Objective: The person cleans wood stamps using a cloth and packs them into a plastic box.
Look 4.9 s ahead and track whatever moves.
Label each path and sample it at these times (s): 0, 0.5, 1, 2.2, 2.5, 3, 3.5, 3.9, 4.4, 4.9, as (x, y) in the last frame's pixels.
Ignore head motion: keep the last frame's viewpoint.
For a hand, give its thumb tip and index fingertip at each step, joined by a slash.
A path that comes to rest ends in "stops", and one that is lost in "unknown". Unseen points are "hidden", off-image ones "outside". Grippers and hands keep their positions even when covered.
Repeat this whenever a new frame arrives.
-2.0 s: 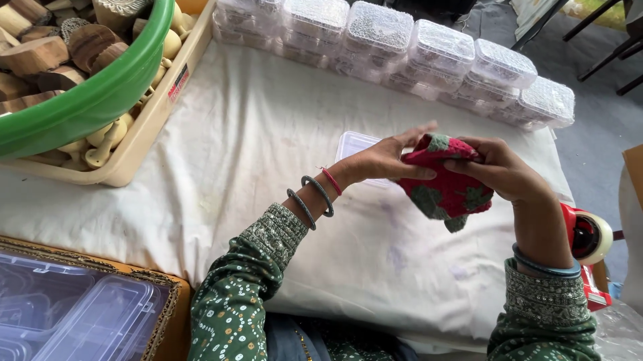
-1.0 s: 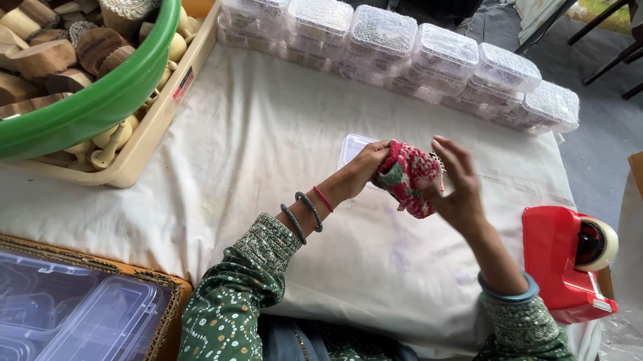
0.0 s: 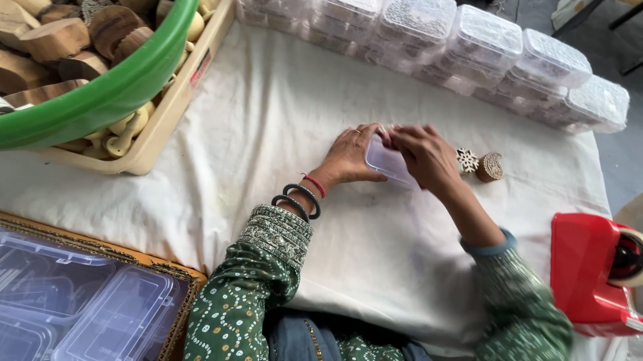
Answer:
red and green patterned cloth: (392, 140) (413, 147) (430, 160) (460, 206) (461, 205) (460, 229) (466, 208) (490, 196) (433, 175) (436, 178)
clear plastic box with hinged lid: (392, 161) (397, 159) (404, 161) (424, 169) (424, 168) (426, 165) (425, 165) (428, 153) (431, 133) (421, 137)
left hand: (384, 182)/(377, 124) (386, 183)/(377, 110) (390, 182)/(385, 119) (401, 196)/(415, 123) (401, 196)/(411, 116) (407, 194)/(417, 115) (403, 194)/(414, 129) (410, 178)/(415, 131) (411, 178)/(412, 119) (412, 159)/(412, 122)
right hand: (399, 146)/(391, 134) (425, 152)/(409, 141) (435, 158)/(429, 149) (444, 160)/(438, 152) (442, 155)/(437, 148) (417, 194)/(411, 186) (415, 184)/(410, 178) (486, 155)/(480, 145) (438, 160)/(447, 146) (441, 155)/(443, 140)

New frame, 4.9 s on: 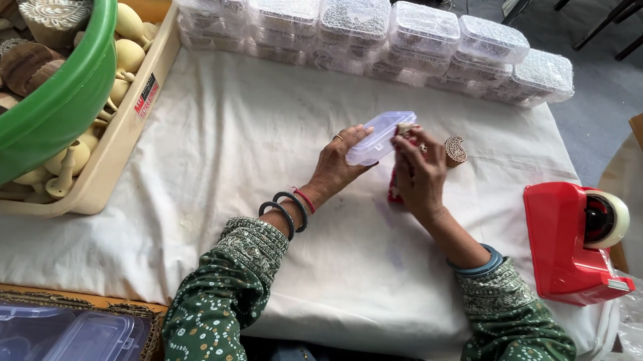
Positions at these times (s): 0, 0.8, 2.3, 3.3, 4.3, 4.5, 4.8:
red and green patterned cloth: (399, 175) (414, 166) (416, 182) (405, 183) (411, 186) (416, 181) (403, 180)
clear plastic box with hinged lid: (381, 139) (387, 139) (394, 154) (376, 146) (375, 144) (382, 148) (368, 135)
left hand: (376, 161)/(370, 126) (375, 153)/(377, 139) (392, 177)/(387, 153) (367, 140)/(364, 130) (343, 134)/(350, 131) (359, 144)/(352, 132) (347, 138)/(337, 126)
right hand: (400, 153)/(398, 139) (406, 150)/(432, 113) (423, 140)/(418, 124) (398, 163)/(405, 135) (412, 152)/(408, 138) (424, 145)/(423, 128) (408, 157)/(410, 138)

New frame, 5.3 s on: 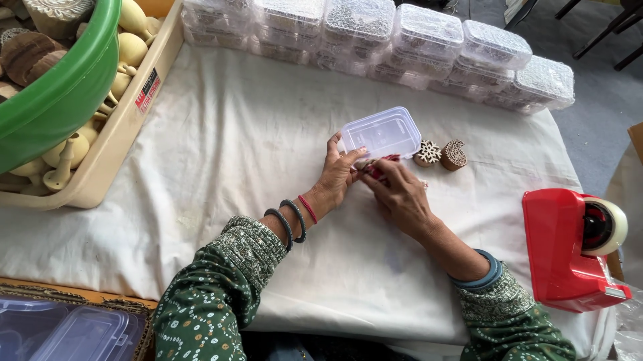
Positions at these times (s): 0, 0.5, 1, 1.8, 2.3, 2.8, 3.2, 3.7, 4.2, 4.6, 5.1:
red and green patterned cloth: (380, 168) (410, 182) (421, 176) (428, 183) (437, 186) (411, 193) (414, 186) (402, 187) (408, 173) (418, 174) (409, 169)
clear plastic box with hinged lid: (380, 136) (380, 136) (393, 145) (399, 154) (398, 156) (404, 146) (400, 143) (392, 148) (395, 149) (396, 150) (386, 140)
left hand: (363, 149)/(343, 133) (367, 151)/(343, 124) (383, 167)/(372, 134) (369, 168)/(388, 148) (367, 165)/(387, 148) (369, 166)/(405, 160) (381, 160)/(369, 129) (382, 167)/(371, 136) (385, 173)/(378, 136) (384, 170)/(378, 137) (379, 169)/(362, 124)
right hand: (378, 188)/(361, 172) (415, 156)/(412, 140) (432, 145)/(429, 133) (440, 149)/(429, 137) (440, 148)/(430, 137) (431, 142)/(424, 135) (427, 145)/(434, 130) (405, 161)/(403, 137) (415, 158)/(408, 135) (434, 150)/(429, 125) (416, 156)/(413, 135)

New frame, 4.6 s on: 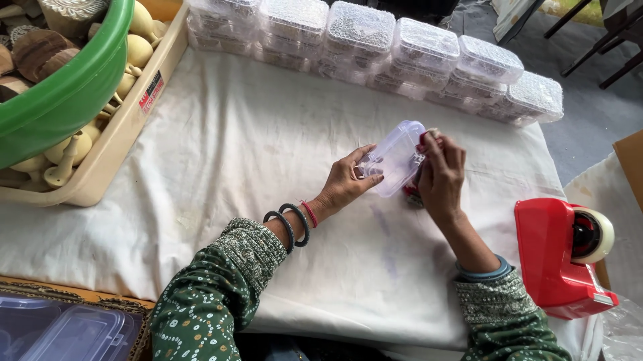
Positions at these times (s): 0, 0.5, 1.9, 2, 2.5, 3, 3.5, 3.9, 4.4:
red and green patterned cloth: (415, 183) (406, 177) (417, 191) (415, 193) (400, 195) (401, 198) (428, 179) (386, 175) (399, 171)
clear plastic box with hinged lid: (393, 158) (384, 149) (377, 159) (379, 160) (383, 161) (382, 161) (384, 162) (380, 160) (386, 162)
left hand: (382, 178)/(376, 145) (377, 176)/(360, 133) (371, 157)/(369, 159) (372, 156)/(371, 159) (382, 165)/(374, 161) (377, 158)/(373, 161) (376, 159)/(374, 162) (372, 157)/(374, 159) (390, 183)/(381, 176)
right hand: (430, 159)/(426, 135) (412, 165)/(410, 145) (437, 151)/(440, 152) (416, 158)/(422, 151) (394, 167)/(403, 166) (387, 174)/(386, 162) (450, 140)/(446, 141) (383, 176)/(378, 153) (401, 153)/(391, 134)

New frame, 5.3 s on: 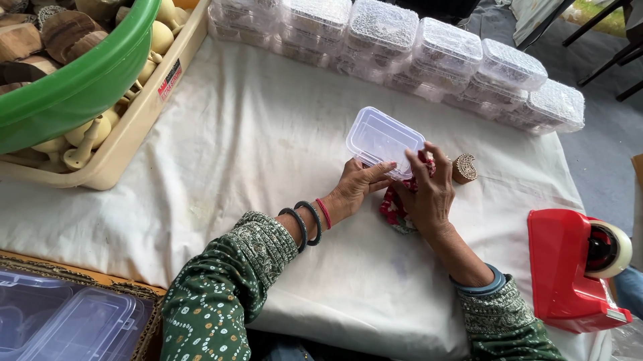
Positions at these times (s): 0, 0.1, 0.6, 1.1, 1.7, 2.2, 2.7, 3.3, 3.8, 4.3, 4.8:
red and green patterned cloth: (400, 203) (398, 205) (399, 209) (405, 204) (419, 205) (427, 199) (420, 210) (428, 156) (404, 160) (407, 165) (393, 160)
clear plastic box with hinged lid: (385, 143) (386, 144) (382, 152) (392, 150) (396, 162) (394, 150) (389, 150) (391, 154) (392, 161) (391, 162) (400, 168)
left hand: (392, 165)/(393, 160) (392, 164)/(393, 161) (386, 153)/(392, 160) (381, 160)/(351, 136) (383, 192)/(379, 117) (370, 121)/(373, 132) (367, 118)/(369, 128) (367, 122)/(378, 132) (370, 127)/(382, 137) (367, 128)/(382, 133) (384, 141)/(398, 132)
right hand: (392, 181)/(410, 149) (395, 181)/(401, 156) (403, 172)/(404, 159) (413, 164)/(416, 163) (433, 159)/(438, 159) (435, 170)/(453, 157) (427, 210)/(429, 182) (435, 152)/(442, 129) (408, 155)/(410, 136) (411, 158)/(409, 140) (402, 151)/(406, 130)

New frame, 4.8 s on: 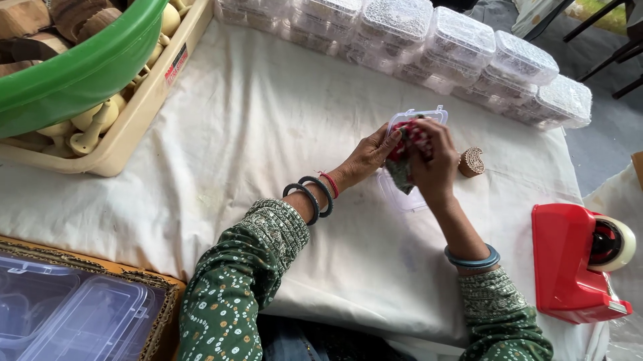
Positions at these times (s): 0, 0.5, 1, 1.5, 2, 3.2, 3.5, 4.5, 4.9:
clear plastic box with hinged lid: (412, 160) (419, 164) (408, 160) (406, 160) (405, 161) (401, 157) (401, 155) (402, 154) (388, 114)
left hand: (398, 133)/(411, 124) (390, 124)/(407, 128) (390, 125)/(403, 131) (381, 112)/(407, 126) (402, 139)/(407, 134) (380, 118)/(394, 113) (383, 117)/(399, 122) (401, 139)/(401, 141) (372, 105)/(382, 101)
right hand: (415, 144)/(421, 122) (410, 155)/(410, 130) (418, 155)/(417, 136) (423, 155)/(423, 134) (420, 157)/(421, 136) (407, 158)/(408, 136) (408, 149)/(413, 124) (409, 159)/(414, 144) (411, 160)/(412, 139)

